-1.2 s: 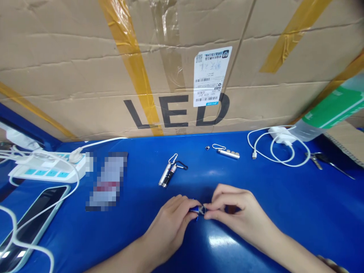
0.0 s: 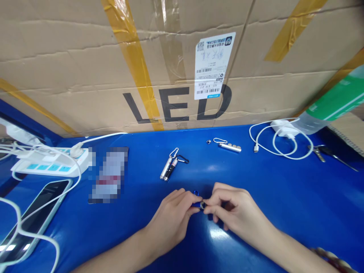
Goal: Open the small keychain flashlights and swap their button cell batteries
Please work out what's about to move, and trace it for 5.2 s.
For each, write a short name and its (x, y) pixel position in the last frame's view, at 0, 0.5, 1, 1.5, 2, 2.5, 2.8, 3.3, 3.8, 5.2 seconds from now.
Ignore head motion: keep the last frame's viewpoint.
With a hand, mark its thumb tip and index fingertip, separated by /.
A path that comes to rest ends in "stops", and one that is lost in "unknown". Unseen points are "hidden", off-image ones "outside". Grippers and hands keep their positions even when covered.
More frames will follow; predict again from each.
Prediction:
blue flashlight body: (196, 205) (196, 204) (192, 200) (183, 190) (181, 194) (179, 201) (182, 202) (180, 206) (180, 205) (186, 204)
blue carabiner clip: (196, 194) (196, 194) (198, 202) (194, 202) (200, 204) (199, 202) (199, 201) (197, 201) (196, 208) (203, 199)
small flashlight end cap: (203, 205) (202, 203) (202, 199) (193, 187) hidden hidden hidden hidden hidden hidden
left hand: (195, 204)/(202, 205) (194, 203)/(197, 211) (194, 202)/(202, 192) (187, 191)/(189, 182) (184, 189)/(185, 192) (189, 192)/(183, 199) (192, 196)/(185, 202) (190, 195)/(182, 206) (193, 197)/(184, 206) (204, 213)/(189, 205)
right hand: (204, 205)/(209, 216) (201, 203)/(212, 214) (201, 201)/(206, 208) (202, 207)/(195, 198) (206, 204)/(203, 209) (207, 203)/(203, 209) (205, 206)/(201, 206) (204, 206)/(196, 197) (198, 210)/(194, 207) (208, 202)/(200, 198)

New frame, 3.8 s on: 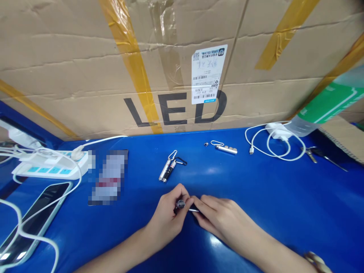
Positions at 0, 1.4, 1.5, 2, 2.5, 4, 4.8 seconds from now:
blue flashlight body: (178, 206) (184, 204) (185, 207) (189, 205) (190, 204) (181, 186) (186, 195)
blue carabiner clip: (194, 208) (200, 198) (200, 198) (196, 199) (197, 198) (230, 161) (228, 168)
small flashlight end cap: hidden hidden hidden (194, 206) (195, 205) (223, 157) (221, 162)
left hand: (191, 197)/(182, 206) (201, 212)/(187, 205) (201, 212)/(194, 204) (192, 205)/(191, 216) (194, 205)/(190, 217) (179, 191)/(188, 194) (186, 196)/(192, 195)
right hand: (196, 210)/(192, 207) (205, 202)/(197, 198) (206, 203)/(196, 195) (205, 204)/(194, 194) (205, 203)/(196, 196) (209, 188)/(195, 181) (227, 170)/(225, 168)

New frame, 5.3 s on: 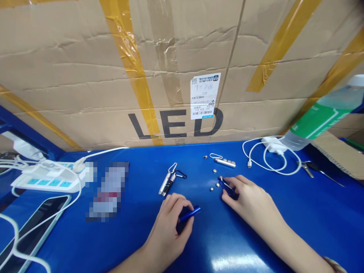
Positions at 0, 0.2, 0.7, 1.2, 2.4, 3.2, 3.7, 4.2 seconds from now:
blue flashlight body: (189, 215) (189, 215) (189, 214) (186, 217) (190, 225) (191, 226) (187, 219) hidden
blue carabiner clip: (229, 188) (227, 187) (215, 190) (201, 211) (203, 217) (200, 235) (195, 219) (197, 225)
small flashlight end cap: (221, 179) (219, 179) (207, 189) (193, 213) (198, 222) hidden hidden hidden
left hand: (187, 215)/(193, 212) (187, 215)/(193, 212) (189, 214)/(194, 199) (192, 216)/(197, 217) (194, 224)/(200, 230) (194, 225)/(198, 231) (187, 220)/(194, 222) (190, 219)/(195, 231)
right hand: (226, 188)/(224, 182) (225, 187)/(222, 182) (216, 191)/(209, 190) (202, 214)/(198, 215) (204, 207)/(191, 200) (195, 217)/(187, 212) (203, 222)/(189, 208) (199, 227)/(194, 224)

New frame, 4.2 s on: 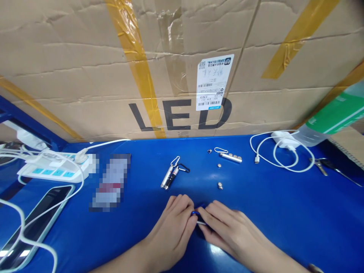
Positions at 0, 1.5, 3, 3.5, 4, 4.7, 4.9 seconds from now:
blue flashlight body: hidden (193, 222) hidden hidden hidden (192, 207) (192, 207)
blue carabiner clip: (199, 218) (223, 174) stops
small flashlight end cap: hidden (199, 215) (193, 193) stops
silver button cell battery: (220, 184) (220, 184) (220, 184) (220, 184) (220, 184) (218, 193) (214, 199)
silver button cell battery: (221, 187) hidden hidden hidden (207, 217) hidden hidden
left hand: (193, 214)/(197, 226) (201, 217)/(204, 220) unknown
right hand: (202, 223)/(197, 219) (228, 183)/(220, 170) unknown

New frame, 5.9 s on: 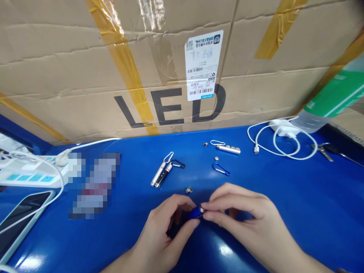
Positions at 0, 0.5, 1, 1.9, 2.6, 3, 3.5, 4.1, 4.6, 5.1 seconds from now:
blue flashlight body: (193, 214) (192, 211) (193, 211) (193, 211) (192, 209) (192, 209) (192, 210) (175, 191) (179, 198) (190, 206)
blue carabiner clip: (221, 169) (221, 169) (221, 169) (216, 175) stops
small flashlight end cap: (189, 190) (189, 190) (189, 190) (189, 190) (189, 190) (189, 190) (189, 190) (189, 190) (193, 193) (199, 196)
silver button cell battery: (217, 159) (217, 159) hidden hidden (211, 204) (208, 204) (201, 208) hidden hidden hidden
left hand: (195, 218)/(195, 210) (194, 214)/(194, 206) (193, 217)/(195, 208) (194, 216)/(195, 208) (188, 209)/(193, 205) (191, 213)/(194, 206) (192, 214)/(195, 207) (177, 194)/(178, 188) (180, 200)/(180, 186) (188, 210)/(193, 201)
right hand: (204, 209)/(200, 210) (216, 183)/(211, 165) (211, 186)/(211, 159) (229, 174)/(217, 170) (212, 205)/(205, 201) (211, 204)/(204, 207) (213, 207)/(202, 207) (211, 204)/(195, 191) (208, 206)/(197, 198) (208, 205)/(199, 196)

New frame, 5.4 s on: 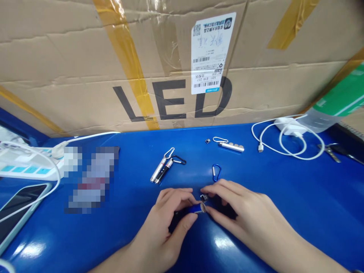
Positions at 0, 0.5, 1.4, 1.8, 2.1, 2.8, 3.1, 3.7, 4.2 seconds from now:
blue flashlight body: (195, 209) (189, 201) (191, 210) (187, 208) (190, 211) (182, 197) (181, 192) (188, 204) (190, 205)
small flashlight end cap: (204, 198) (205, 205) (195, 226) (195, 217) (196, 210) (196, 194) (197, 187) (212, 202) (210, 208)
left hand: (192, 213)/(198, 203) (189, 204)/(192, 197) (191, 213)/(196, 207) (189, 213)/(193, 204) (190, 221)/(195, 207) (181, 202)/(185, 193) (177, 194)/(182, 190) (190, 214)/(194, 193) (201, 213)/(201, 197)
right hand: (210, 204)/(203, 194) (208, 206)/(202, 204) (201, 234)/(191, 229) (190, 228)/(183, 222) (194, 234)/(191, 220) (201, 216)/(195, 189) (202, 202)/(196, 180) (215, 226)/(204, 189) (219, 234)/(203, 199)

